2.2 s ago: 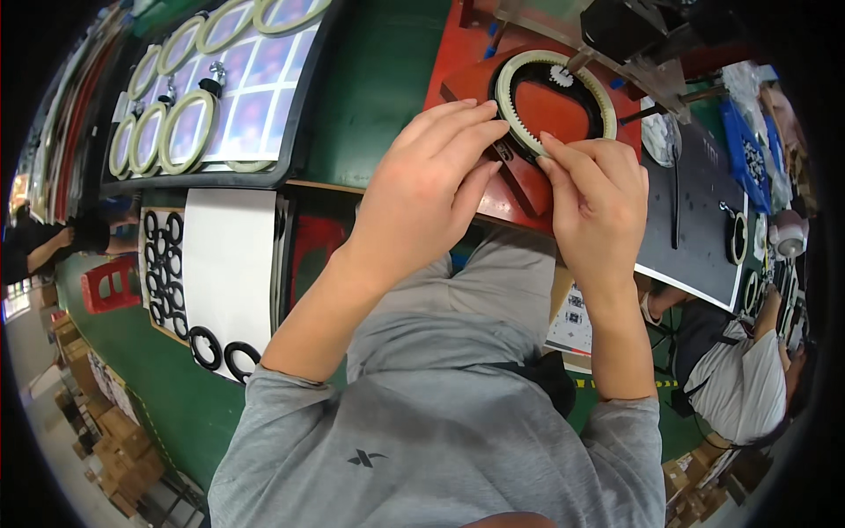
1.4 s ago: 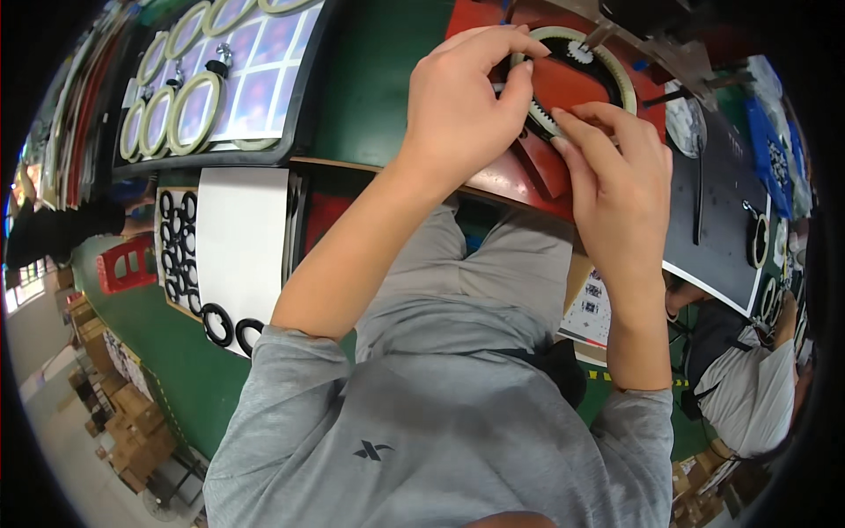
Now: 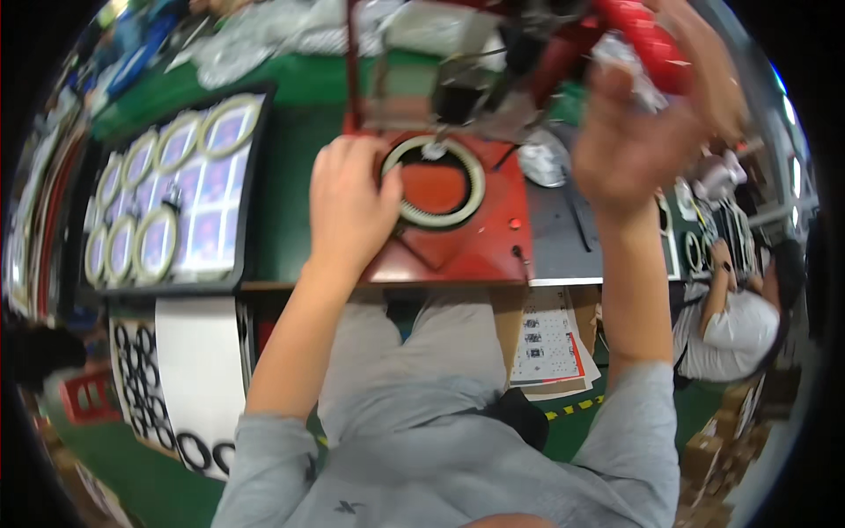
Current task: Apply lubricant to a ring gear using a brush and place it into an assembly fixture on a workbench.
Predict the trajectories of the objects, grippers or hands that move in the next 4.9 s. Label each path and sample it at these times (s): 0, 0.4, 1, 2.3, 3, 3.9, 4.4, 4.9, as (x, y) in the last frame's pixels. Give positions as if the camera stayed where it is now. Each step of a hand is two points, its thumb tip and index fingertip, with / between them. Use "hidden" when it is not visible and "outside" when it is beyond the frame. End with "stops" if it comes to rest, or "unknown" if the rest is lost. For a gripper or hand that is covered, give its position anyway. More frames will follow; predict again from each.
cream ring gear with metal clasp: (433, 181) (417, 182) (420, 210) (673, 242) hidden (666, 258) stops
black ring housing with white pinion: (433, 185) (422, 184) (439, 214) (676, 242) hidden (664, 259) stops
black ring housing with white pinion: (227, 459) (227, 459) (227, 459) (227, 459) (232, 459) (379, 231) (428, 187) (432, 183)
press head plate with black motor: (458, 95) (467, 81) (476, 66) stops
left hand: (395, 173)/(384, 153) (386, 173)/(363, 156) (381, 216)/(385, 209) (401, 336)/(401, 340) (243, 442)/(240, 461) (394, 274)/(399, 236) (430, 228)/(424, 182) (186, 212)/(163, 213)

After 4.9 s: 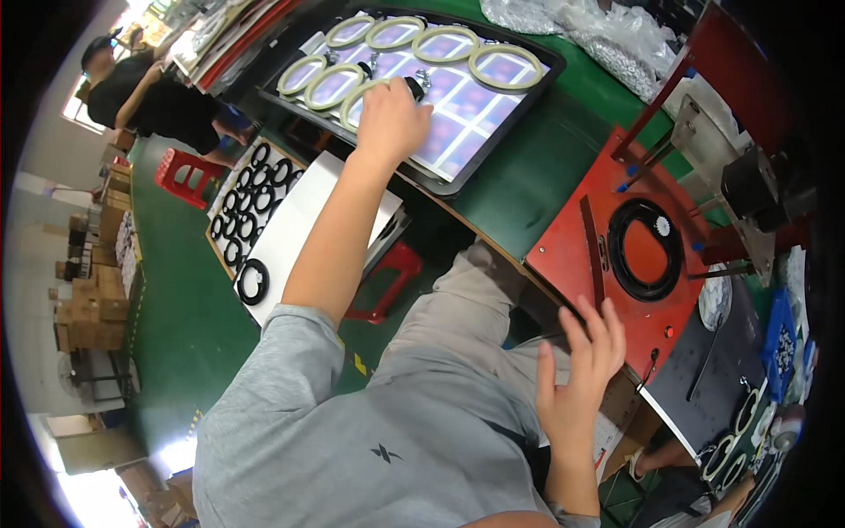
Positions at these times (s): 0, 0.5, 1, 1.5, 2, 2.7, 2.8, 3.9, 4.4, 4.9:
cream ring gear with metal clasp: (374, 106) (408, 109) (524, 285) (560, 333) (607, 339) (614, 321) (613, 322) (612, 365) (632, 369) (600, 353)
black-handled grease brush: (705, 356) (705, 356) (705, 356) (705, 356) (705, 356) (704, 349) (704, 348) (716, 369) (714, 362) (720, 342)
left hand: (424, 106)/(401, 90) (439, 96)/(427, 111) (508, 211)/(517, 262) (522, 279)/(544, 297) (555, 280)/(572, 283) (572, 305)/(589, 282) (571, 303)/(588, 281) (575, 308)/(607, 293) (583, 296)/(634, 292) (557, 282)/(599, 279)
right hand: (549, 347)/(566, 312) (487, 366)/(489, 344) (487, 341)/(498, 323) (633, 343)/(579, 377) (663, 353)/(620, 374) (695, 366)/(702, 371) (693, 366)/(700, 372) (712, 402)/(710, 388) (707, 402)/(714, 383) (719, 362)/(723, 357)

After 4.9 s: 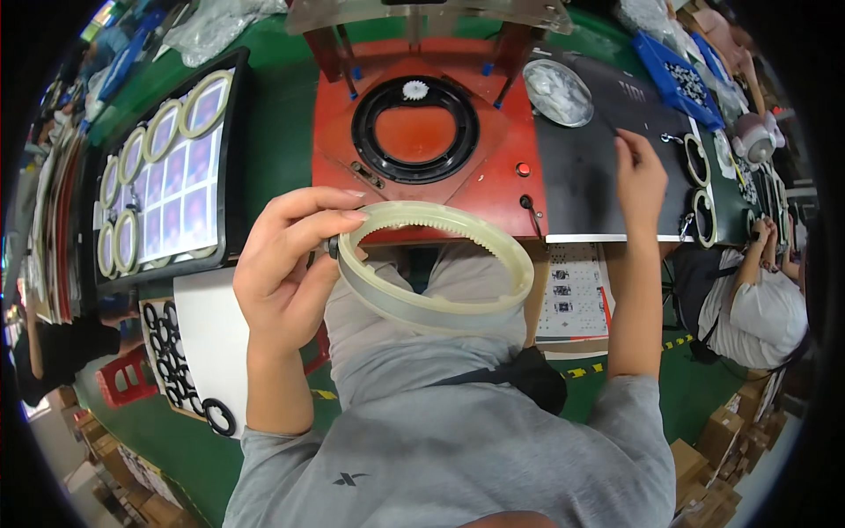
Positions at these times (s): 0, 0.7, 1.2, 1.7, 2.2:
cream ring gear with metal clasp: (436, 265) (475, 278) (448, 294) (465, 314) (424, 266)
black-handled grease brush: (606, 123) (544, 209) (499, 209) (559, 329) (616, 133)
left hand: (333, 247)/(352, 214) (357, 249)/(376, 210) (328, 251)/(332, 218) (410, 310)/(438, 300) (346, 272)/(362, 241)
right hand: (621, 140)/(622, 132) (591, 237)/(584, 210) (574, 239)/(561, 209) (631, 323)/(620, 284) (639, 166)/(624, 149)

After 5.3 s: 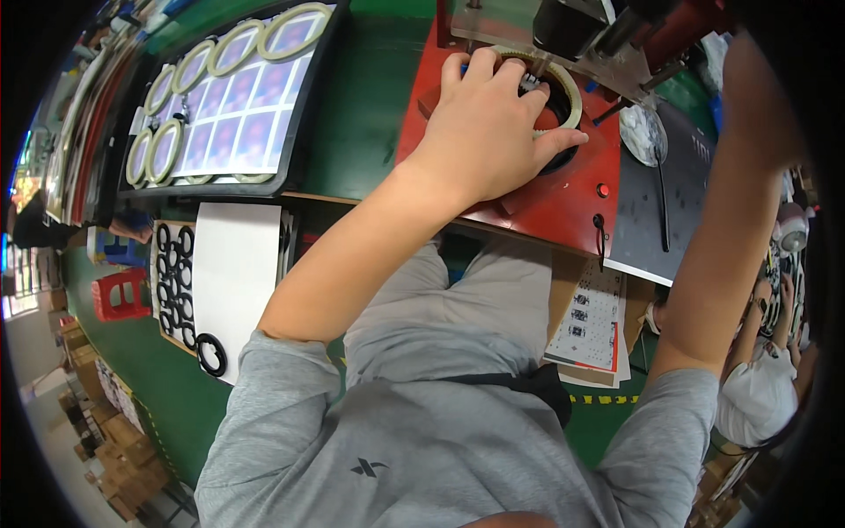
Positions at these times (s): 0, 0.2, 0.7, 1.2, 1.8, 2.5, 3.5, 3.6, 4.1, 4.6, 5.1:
cream ring gear with metal clasp: (526, 98) (570, 106) (570, 109) (570, 109) (569, 106) (562, 114) (566, 105) (566, 106) (581, 116) (569, 127) (568, 134)
press head plate with black motor: (568, 33) (608, 46) stops
left hand: (572, 142)/(539, 95) (590, 163)/(583, 111) (438, 134)/(434, 117) (434, 133)/(433, 125) (518, 153)/(521, 137) (516, 191)/(518, 183) (498, 171)/(516, 162) (490, 181)/(516, 165) (505, 184)/(523, 163) (491, 169)/(506, 145) (525, 122)/(528, 92)

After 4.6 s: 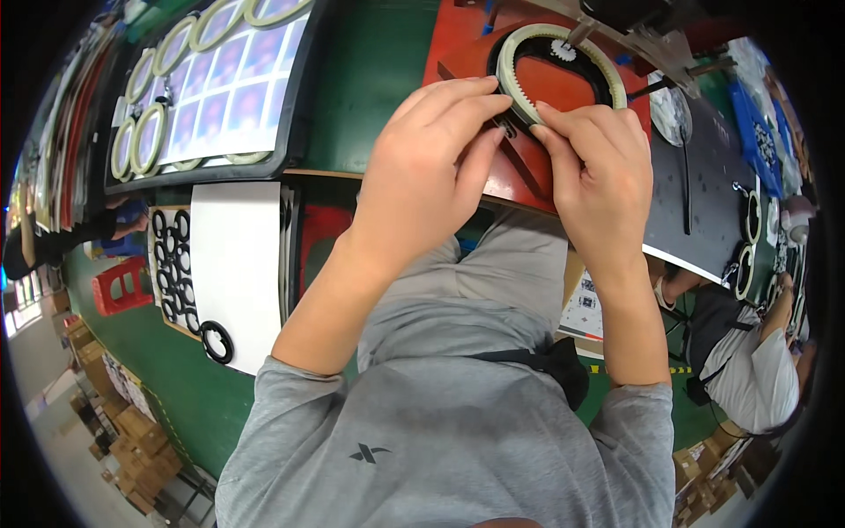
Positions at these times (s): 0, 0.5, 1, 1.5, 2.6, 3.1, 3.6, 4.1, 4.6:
cream ring gear with metal clasp: (561, 82) (558, 89) (561, 92) (553, 93) (510, 73) (617, 189) (726, 216) (738, 202) (737, 200)
black ring housing with white pinion: (554, 90) (554, 90) (554, 90) (554, 90) (520, 81) (626, 195) (724, 217) (735, 204) (735, 201)
press head plate with black motor: (627, 16) (627, 16) (627, 16) (627, 16) outside outside stops
left hand: (491, 131)/(508, 104) (518, 80)/(518, 49) (511, 71)/(521, 50) (512, 69)/(520, 47) (474, 61)/(445, 58) (584, 232)/(568, 184) (575, 311)/(576, 301) (454, 259)/(450, 256) (232, 315)/(214, 318)
right hand: (546, 130)/(546, 113) (541, 134)/(545, 117) (571, 119)/(577, 86) (553, 86)/(588, 47) unknown

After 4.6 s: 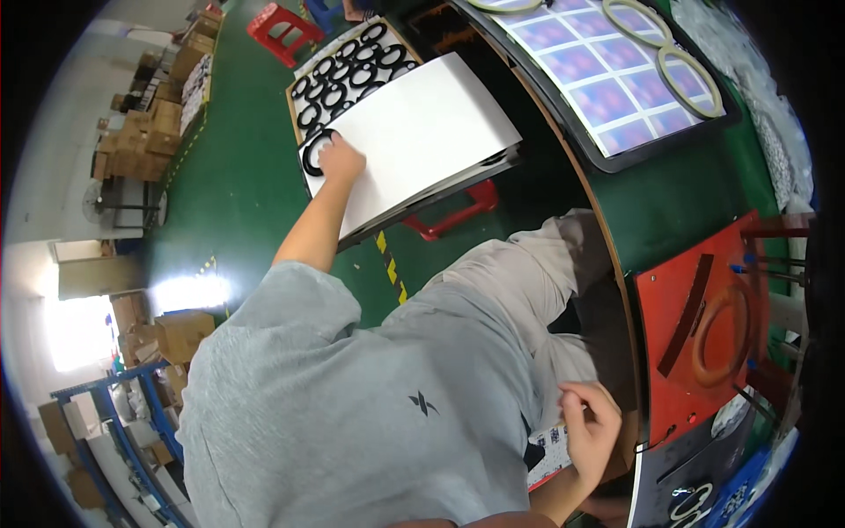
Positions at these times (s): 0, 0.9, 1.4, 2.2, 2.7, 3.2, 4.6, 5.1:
cream ring gear with metal clasp: outside outside outside outside (500, 1) (557, 24) (669, 401) (662, 419)
black ring housing with white pinion: (321, 153) (416, 118) (722, 328) stops
left hand: (354, 152)/(339, 136) (414, 108)/(415, 91) (683, 363)/(726, 359) (683, 373)/(699, 374) (535, 24)/(524, 1) (593, 36)/(563, 32) (641, 336)/(657, 338) (624, 361)/(651, 350)
right hand: (570, 398)/(567, 389) (547, 346)/(546, 342) (527, 349)/(527, 343) (527, 340)/(527, 334) (534, 341)/(533, 334) (537, 340)/(538, 332) (692, 426)/(664, 427) (683, 453)/(669, 435)

